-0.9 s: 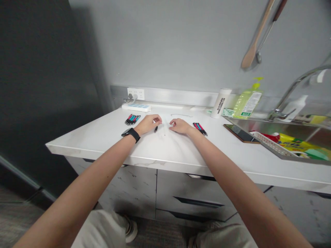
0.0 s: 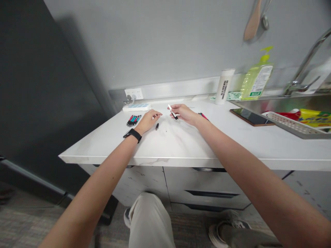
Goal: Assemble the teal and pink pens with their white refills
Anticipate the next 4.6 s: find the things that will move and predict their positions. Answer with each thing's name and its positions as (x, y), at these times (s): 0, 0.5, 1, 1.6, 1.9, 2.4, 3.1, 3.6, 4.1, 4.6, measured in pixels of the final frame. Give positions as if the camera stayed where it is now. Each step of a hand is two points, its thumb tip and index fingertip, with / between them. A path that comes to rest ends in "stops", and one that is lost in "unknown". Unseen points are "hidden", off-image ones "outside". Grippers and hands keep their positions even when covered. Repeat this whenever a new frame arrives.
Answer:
white pen barrel with black clicker: (173, 112) (167, 117) (166, 120) (167, 116) (170, 112) (172, 117) hidden hidden hidden hidden
black pen grip section: (157, 126) (157, 126) (157, 126) (157, 126) (157, 126) (155, 127) (155, 123) (156, 122) (155, 117) (155, 114)
left hand: (159, 116)/(162, 117) (159, 119)/(161, 119) (160, 120)/(160, 121) (160, 114)/(155, 118) (160, 118)/(154, 124) (156, 125)/(156, 121) (155, 119)/(156, 115) (155, 117)/(157, 115) (155, 114)/(156, 113) (158, 116)/(155, 112)
right hand: (171, 112)/(167, 110) (171, 118)/(165, 117) (169, 120)/(163, 119) (167, 117)/(163, 116) (169, 112)/(168, 107) (172, 117)/(168, 110) (171, 121)/(169, 121) (167, 127)/(165, 128) (170, 125)/(166, 127) (169, 122)/(165, 124)

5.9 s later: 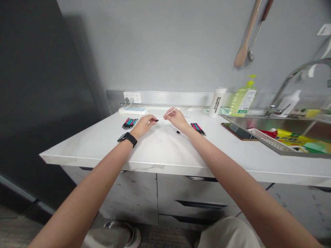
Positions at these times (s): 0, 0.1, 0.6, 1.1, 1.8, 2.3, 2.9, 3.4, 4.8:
white pen barrel with black clicker: (175, 130) (175, 130) (175, 129) (174, 128) (168, 124) (166, 125) (166, 122) (169, 116) (164, 120)
black pen grip section: (155, 121) (155, 121) (157, 121) (157, 120) (152, 125) (154, 124) (157, 124) (162, 124) (155, 120)
thin white pen refill: (170, 112) (170, 112) (167, 116) (163, 115) (159, 124) hidden hidden hidden hidden
left hand: (155, 123)/(157, 122) (156, 123)/(157, 122) (157, 123)/(158, 123) (157, 121)/(160, 120) (150, 125)/(154, 125) (153, 126)/(157, 126) (159, 128)/(159, 125) (161, 128)/(161, 123) (155, 122)/(152, 120)
right hand: (165, 117)/(167, 114) (165, 117)/(166, 115) (165, 118)/(166, 115) (171, 121)/(167, 115) (173, 126)/(168, 125) (171, 126)/(166, 126) (167, 122)/(168, 118) (169, 118)/(173, 109) (164, 123)/(167, 119)

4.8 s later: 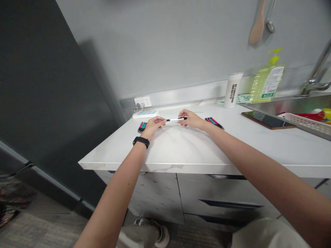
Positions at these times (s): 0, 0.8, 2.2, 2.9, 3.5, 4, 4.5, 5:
white pen barrel with black clicker: (176, 119) (176, 120) (174, 120) (175, 120) (176, 120) (185, 115) (183, 116) (180, 124)
black pen grip section: (167, 120) (167, 120) (166, 121) (165, 120) (167, 120) (182, 124) (187, 126) (184, 132)
left hand: (167, 122)/(164, 121) (168, 123)/(165, 121) (166, 122)/(164, 122) (166, 119)/(164, 120) (167, 120)/(164, 121) (165, 118)/(160, 127) stops
right hand: (177, 122)/(179, 118) (177, 121)/(181, 123) (178, 123)/(179, 124) (176, 124)/(178, 120) (178, 123)/(178, 123) (182, 111)/(183, 109) (180, 111)/(178, 108) (176, 119)/(175, 116)

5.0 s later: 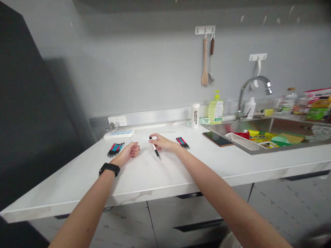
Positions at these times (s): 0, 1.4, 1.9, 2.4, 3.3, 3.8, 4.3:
white pen barrel with black clicker: (154, 145) hidden (170, 144) (174, 141) (177, 141) hidden hidden
black pen grip section: (157, 154) (176, 147) (176, 147) (179, 146) (181, 145) hidden hidden
left hand: (139, 143)/(132, 150) (142, 144)/(135, 151) (141, 145)/(135, 151) (142, 145)/(135, 151) (142, 144)/(136, 151) (120, 150)/(117, 152) (124, 152)/(121, 153)
right hand: (149, 142)/(149, 138) (172, 139)/(172, 137) (174, 141)/(172, 141) (175, 142)/(175, 137) (178, 137)/(175, 136) (173, 137)/(171, 137) (170, 138)/(167, 138)

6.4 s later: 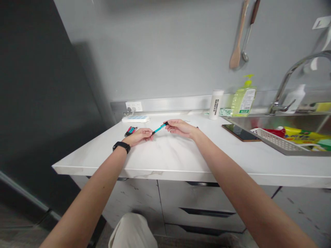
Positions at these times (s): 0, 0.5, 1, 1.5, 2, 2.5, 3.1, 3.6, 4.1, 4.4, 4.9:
teal pen with black grip: (159, 129) (159, 129) (162, 132) (160, 134) (160, 134) (161, 134) (160, 131) (160, 131) (161, 132) (163, 131) (165, 133)
left hand: (154, 135)/(152, 136) (153, 132)/(152, 135) (155, 135)/(152, 137) (155, 136)/(151, 137) (155, 135)/(149, 135) (156, 132)/(154, 131) (156, 132)/(152, 133) (155, 130)/(152, 132) (155, 133)/(156, 132) stops
right hand: (167, 123)/(165, 125) (170, 119)/(167, 126) (168, 130)/(166, 131) (168, 134)/(166, 132) (166, 134)/(166, 130) (165, 134)/(165, 137) (164, 133)/(165, 133) (165, 131)/(165, 132) (167, 133)/(168, 133) (167, 130)/(169, 131) (165, 133)/(166, 138)

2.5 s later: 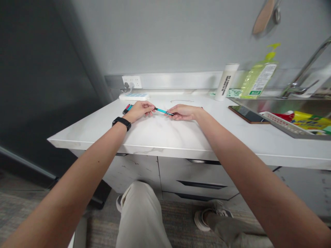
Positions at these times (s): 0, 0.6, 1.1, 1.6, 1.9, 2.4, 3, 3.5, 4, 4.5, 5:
right hand: (166, 112)/(166, 115) (165, 111)/(166, 112) (166, 110)/(167, 111) (168, 111)/(169, 111) (169, 108)/(171, 110) (166, 110)/(167, 116) (168, 112)/(165, 113) (169, 114)/(166, 113) (168, 115)/(165, 114) (166, 113)/(166, 112) (168, 113)/(167, 110)

